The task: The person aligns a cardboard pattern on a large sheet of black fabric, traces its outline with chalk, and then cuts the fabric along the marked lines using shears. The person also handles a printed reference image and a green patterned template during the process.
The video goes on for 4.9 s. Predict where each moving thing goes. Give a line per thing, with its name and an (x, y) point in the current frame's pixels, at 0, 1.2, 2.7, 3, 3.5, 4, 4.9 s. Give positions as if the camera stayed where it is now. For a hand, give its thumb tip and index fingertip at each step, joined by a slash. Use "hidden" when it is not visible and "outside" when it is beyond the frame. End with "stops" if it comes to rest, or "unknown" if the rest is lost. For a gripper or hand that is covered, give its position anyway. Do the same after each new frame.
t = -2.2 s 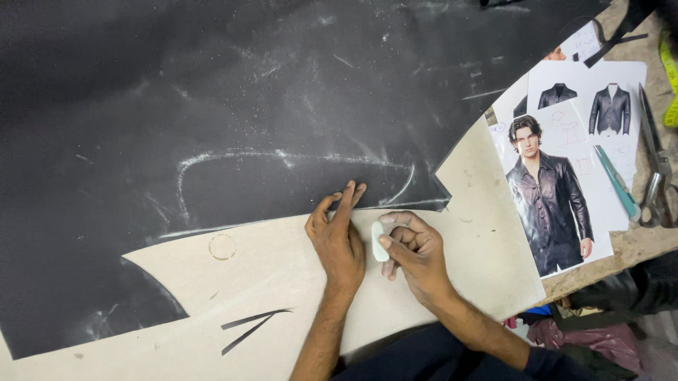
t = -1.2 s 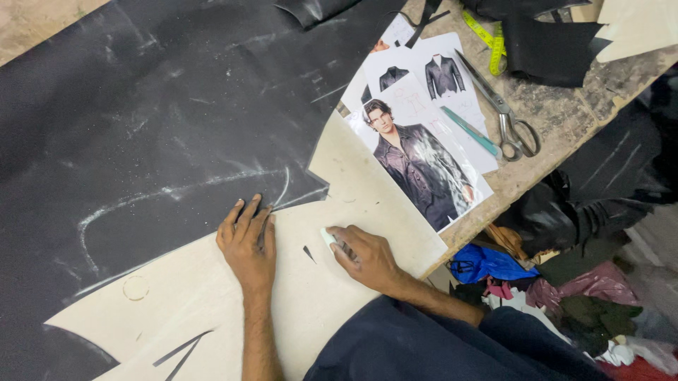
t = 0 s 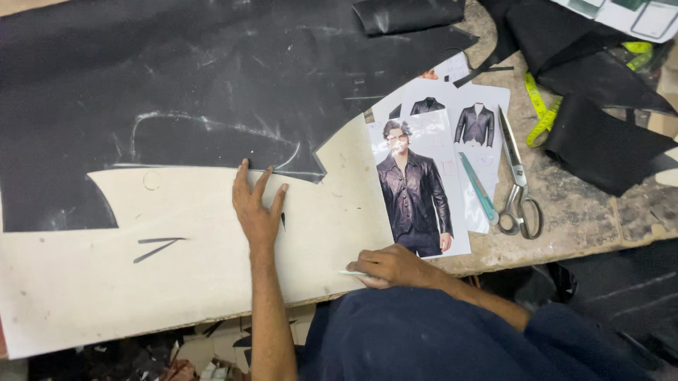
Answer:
pale tailor's chalk: (354, 273) (436, 271) (434, 264) (421, 215) (423, 204) stops
teal utility knife: (478, 186) (478, 186) (478, 186) (478, 186) (478, 186) (492, 188) (276, 178)
left hand: (285, 186)/(271, 168) (283, 204)/(267, 189) (286, 201)/(270, 186) (286, 200)/(270, 185) (287, 201)/(270, 186) (287, 202)/(268, 186) (295, 185)/(225, 169)
right hand: (363, 275)/(350, 263) (440, 270)/(440, 257) (437, 268)/(435, 256) (428, 226)/(427, 214) (496, 208)/(504, 191) (490, 199)/(501, 188) (279, 181)/(266, 177)

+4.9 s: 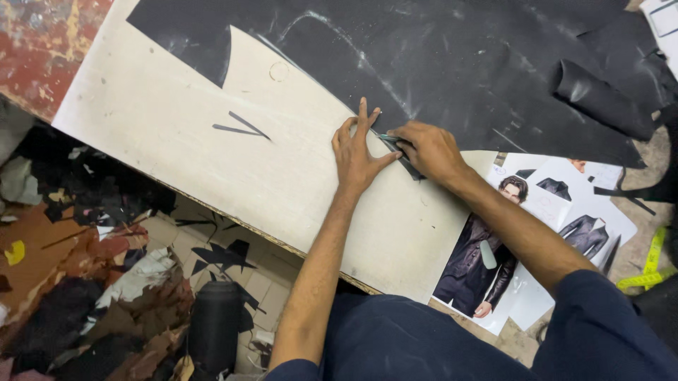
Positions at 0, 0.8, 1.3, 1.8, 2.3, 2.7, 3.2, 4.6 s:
teal utility knife: (394, 139) (411, 137) (443, 132) (464, 114) (424, 34) outside (304, 26) outside
left hand: (402, 156)/(363, 100) (409, 153)/(369, 97) (411, 156)/(372, 101) (409, 153)/(377, 98) (320, 53)/(285, 6) (305, 41)/outside (303, 35)/outside (301, 38)/outside
right hand: (398, 144)/(390, 132) (431, 145)/(413, 133) (473, 129)/(442, 128) (480, 119)/(449, 111) (430, 43)/(415, 29) outside (307, 16)/(295, 17) outside

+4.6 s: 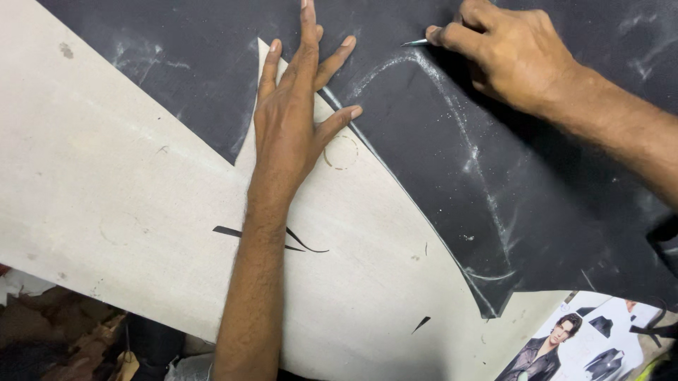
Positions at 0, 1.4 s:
teal utility knife: (426, 41) (467, 76)
left hand: (359, 108)/(311, 6) (453, 118)/(440, 56)
right hand: (462, 59)/(436, 34) (479, 96)/(479, 74)

